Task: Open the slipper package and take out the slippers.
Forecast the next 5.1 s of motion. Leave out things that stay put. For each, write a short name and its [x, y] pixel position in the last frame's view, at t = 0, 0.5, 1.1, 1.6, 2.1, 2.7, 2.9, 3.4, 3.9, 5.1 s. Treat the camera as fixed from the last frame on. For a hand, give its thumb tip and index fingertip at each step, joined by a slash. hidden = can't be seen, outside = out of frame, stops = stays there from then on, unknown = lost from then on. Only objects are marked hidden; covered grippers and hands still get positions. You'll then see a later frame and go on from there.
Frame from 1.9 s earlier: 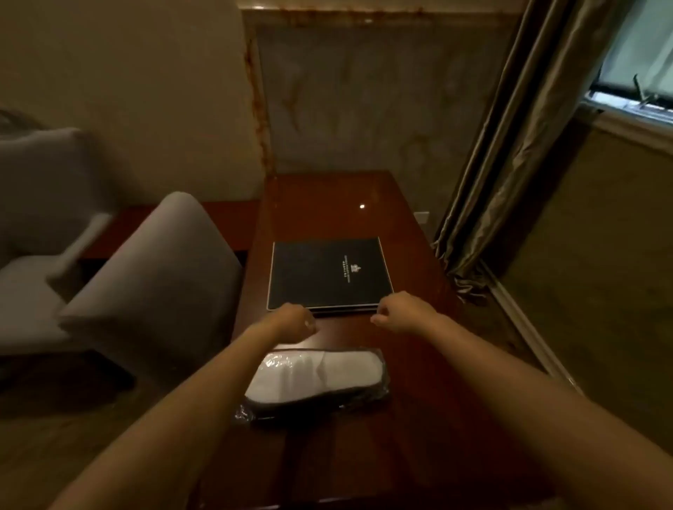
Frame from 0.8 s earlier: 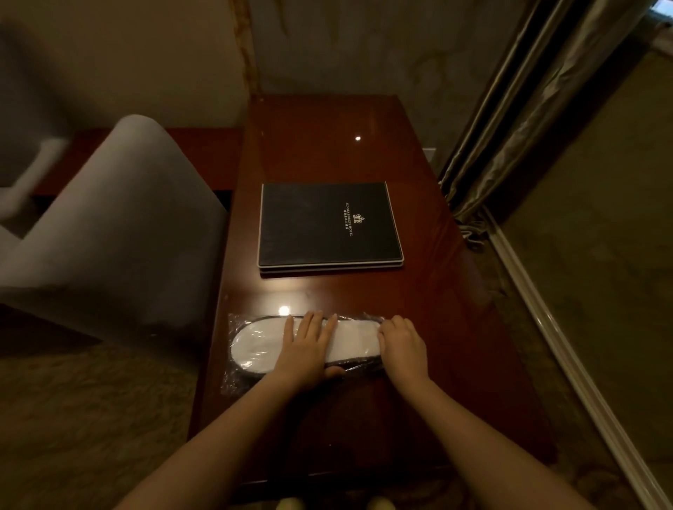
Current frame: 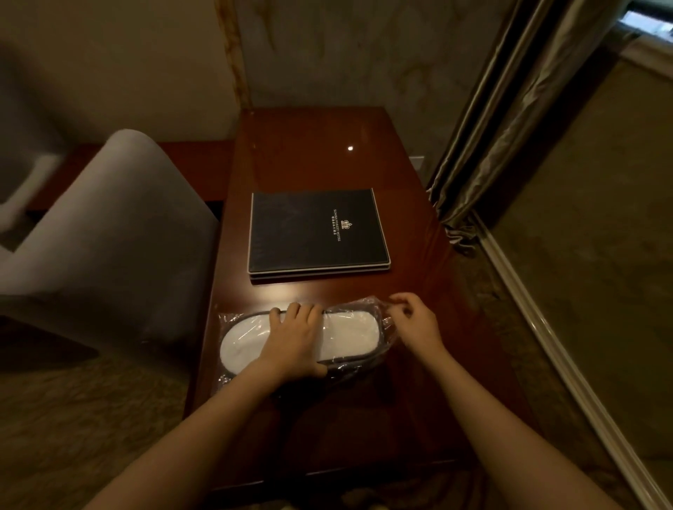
white slipper with dark trim: [302, 339] [303, 312] [302, 321] [308, 336] [340, 323] [353, 317] [349, 293] [355, 254] [395, 201] [345, 235]
clear plastic wrapper: [305, 340] [307, 310] [307, 318] [308, 326] [311, 312] [302, 301] [287, 277] [292, 232] [289, 231] [357, 209]
left hand: [330, 368]/[323, 309] [332, 332]/[318, 269] [330, 334]/[310, 269] [334, 338]/[314, 266] [327, 339]/[307, 259] [312, 328]/[304, 250] [299, 304]/[295, 240] [293, 254]/[294, 253] [282, 259]/[285, 256] [340, 375]/[342, 313]
right hand: [390, 306]/[388, 298] [393, 277]/[396, 284] [417, 278]/[423, 262] [381, 277]/[375, 260] [387, 270]/[385, 256] [381, 282]/[377, 263] [389, 270]/[388, 253] [392, 261]/[392, 253] [416, 236]/[416, 232] [361, 266]/[372, 261]

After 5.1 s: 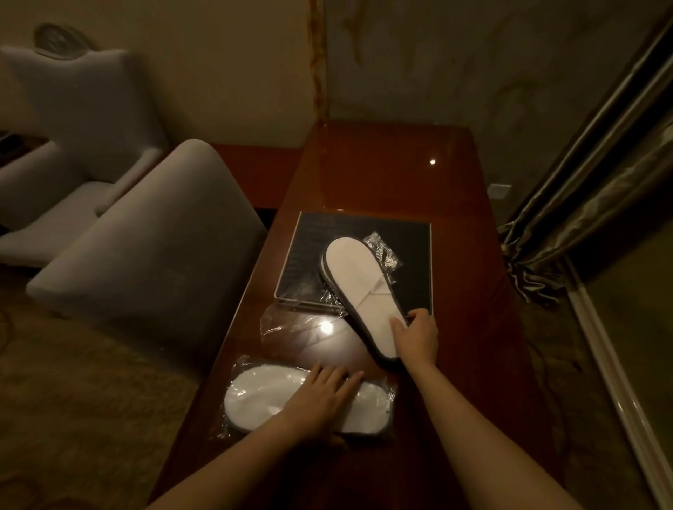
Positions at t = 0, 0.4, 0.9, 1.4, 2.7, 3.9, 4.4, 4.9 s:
white slipper with dark trim: [364, 297] [355, 270] stops
white slipper with dark trim: [305, 401] [307, 391] [310, 347] [312, 323] [303, 326] [341, 344] [377, 333] [422, 315]
clear plastic wrapper: [305, 402] [308, 391] [310, 347] [319, 324] [309, 328] [316, 343] [319, 348] [287, 375]
left hand: [342, 441]/[361, 368] [361, 415]/[362, 340] [367, 367]/[360, 290] [367, 345]/[352, 266] [361, 347]/[343, 262] [337, 297]/[346, 291] [333, 295]/[341, 289] [312, 312]/[315, 307]
right hand: [394, 317]/[410, 313] [382, 358]/[390, 345] [403, 298]/[395, 298] [405, 290]/[407, 302] [399, 289]/[394, 294] [370, 307]/[366, 296] [405, 296]/[399, 290] [458, 280]/[451, 275]

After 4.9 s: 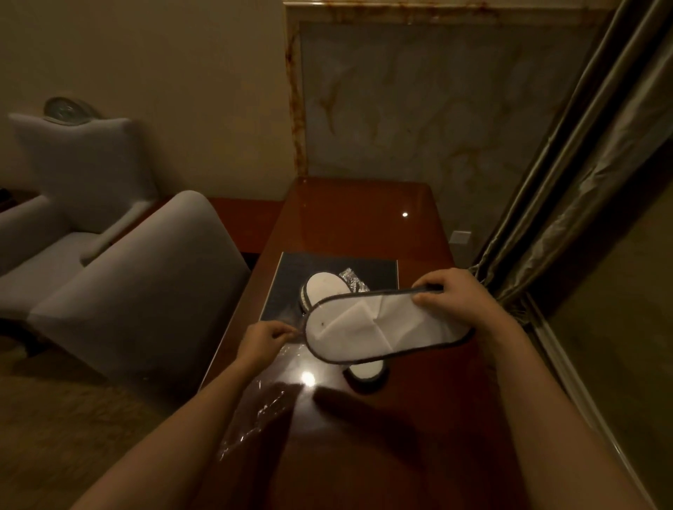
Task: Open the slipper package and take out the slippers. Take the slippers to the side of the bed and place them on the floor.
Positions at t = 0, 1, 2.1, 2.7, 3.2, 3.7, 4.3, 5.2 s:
white slipper with dark trim: [330, 289] [347, 322] [248, 271] outside outside outside outside outside
white slipper with dark trim: [385, 326] [397, 281] [300, 244] outside outside outside outside outside
left hand: [292, 335]/[295, 331] [340, 339]/[326, 341] [242, 279]/[239, 275] outside outside outside outside outside
right hand: [411, 294]/[407, 291] [425, 296]/[422, 300] [329, 266]/[331, 264] outside/[3, 337] outside outside outside outside

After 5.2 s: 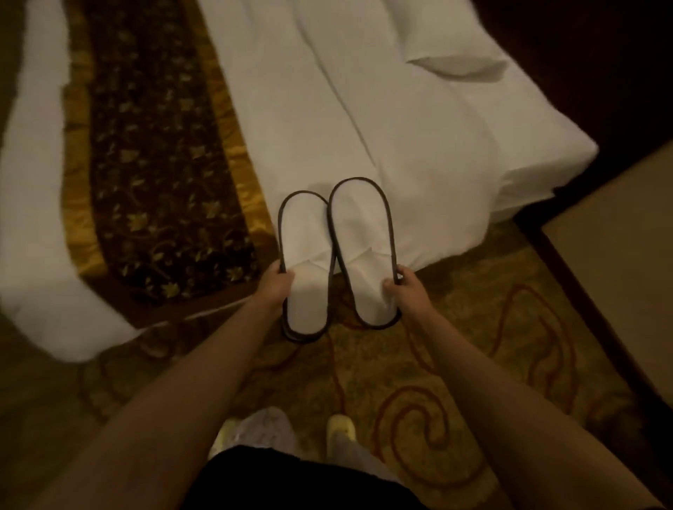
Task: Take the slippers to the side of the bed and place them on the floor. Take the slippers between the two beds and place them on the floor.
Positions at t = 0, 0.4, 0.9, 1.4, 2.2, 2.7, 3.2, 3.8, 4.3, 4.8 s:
white slipper with dark trim: [306, 265] [269, 292] [269, 337] [269, 349] [275, 337] [257, 270] [85, 184] outside outside outside
white slipper with dark trim: [365, 252] [322, 266] [303, 315] [302, 334] [300, 327] [300, 327] [300, 327] hidden hidden hidden
left hand: [295, 272]/[291, 261] [265, 305]/[256, 289] [263, 343]/[257, 336] [263, 356]/[258, 350] [265, 335]/[264, 321] [239, 273]/[247, 240] [34, 170]/[47, 123] outside outside outside
right hand: [384, 281]/[388, 269] [341, 295]/[343, 280] [323, 329]/[326, 320] [318, 345]/[322, 337] [288, 323]/[280, 306] [272, 249]/[265, 240] [101, 134]/[88, 116] outside outside outside

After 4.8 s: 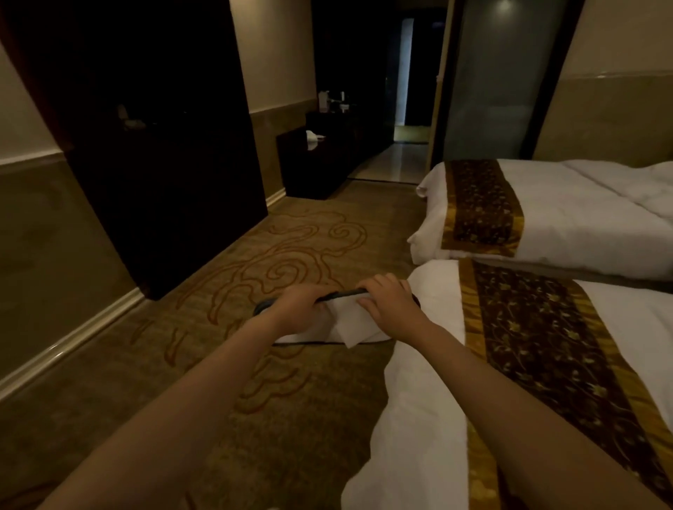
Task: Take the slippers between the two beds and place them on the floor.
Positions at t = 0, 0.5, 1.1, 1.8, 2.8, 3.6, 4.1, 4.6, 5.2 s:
white slipper with dark trim: [336, 320] [379, 238] [404, 197] [439, 162] [520, 166] [581, 229] [572, 293] [569, 313] [568, 311]
white slipper with dark trim: hidden hidden hidden hidden hidden [568, 232] [550, 295] [543, 302] [544, 311]
left hand: [323, 302]/[339, 291] [374, 227]/[385, 227] [402, 192]/[411, 191] [439, 160]/[441, 161] [523, 156]/[527, 154] [578, 223]/[579, 223] [555, 280]/[559, 283] [549, 290]/[548, 291] [551, 297]/[545, 300]
right hand: [359, 295]/[358, 287] [396, 228]/[397, 227] [419, 189]/[420, 189] [451, 153]/[462, 143] [525, 161]/[530, 160] [570, 225]/[594, 226] [562, 290]/[583, 292] [558, 310]/[579, 312] [547, 308]/[551, 314]

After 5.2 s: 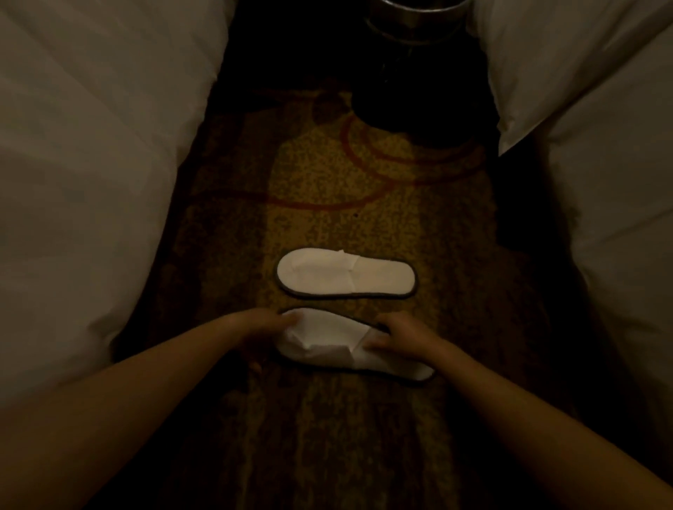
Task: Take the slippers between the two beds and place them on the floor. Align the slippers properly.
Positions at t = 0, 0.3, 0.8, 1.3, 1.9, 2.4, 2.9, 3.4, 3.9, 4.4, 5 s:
white slipper with dark trim: [349, 345] [351, 345] [352, 358] [350, 360] [351, 359] [352, 362] [355, 364] [355, 364] [355, 364] hidden hidden
left hand: [300, 312]/[278, 322] [295, 336]/[269, 315] [284, 342]/[276, 322] [290, 287]/[283, 271] [295, 326]/[279, 310] [296, 321]/[280, 306] [367, 207]/[347, 165] unknown
right hand: [362, 343]/[372, 331] [417, 327]/[424, 323] [427, 341]/[432, 342] [422, 288]/[413, 269] [426, 329]/[416, 321] [422, 331]/[415, 329] [485, 232]/[512, 210] unknown

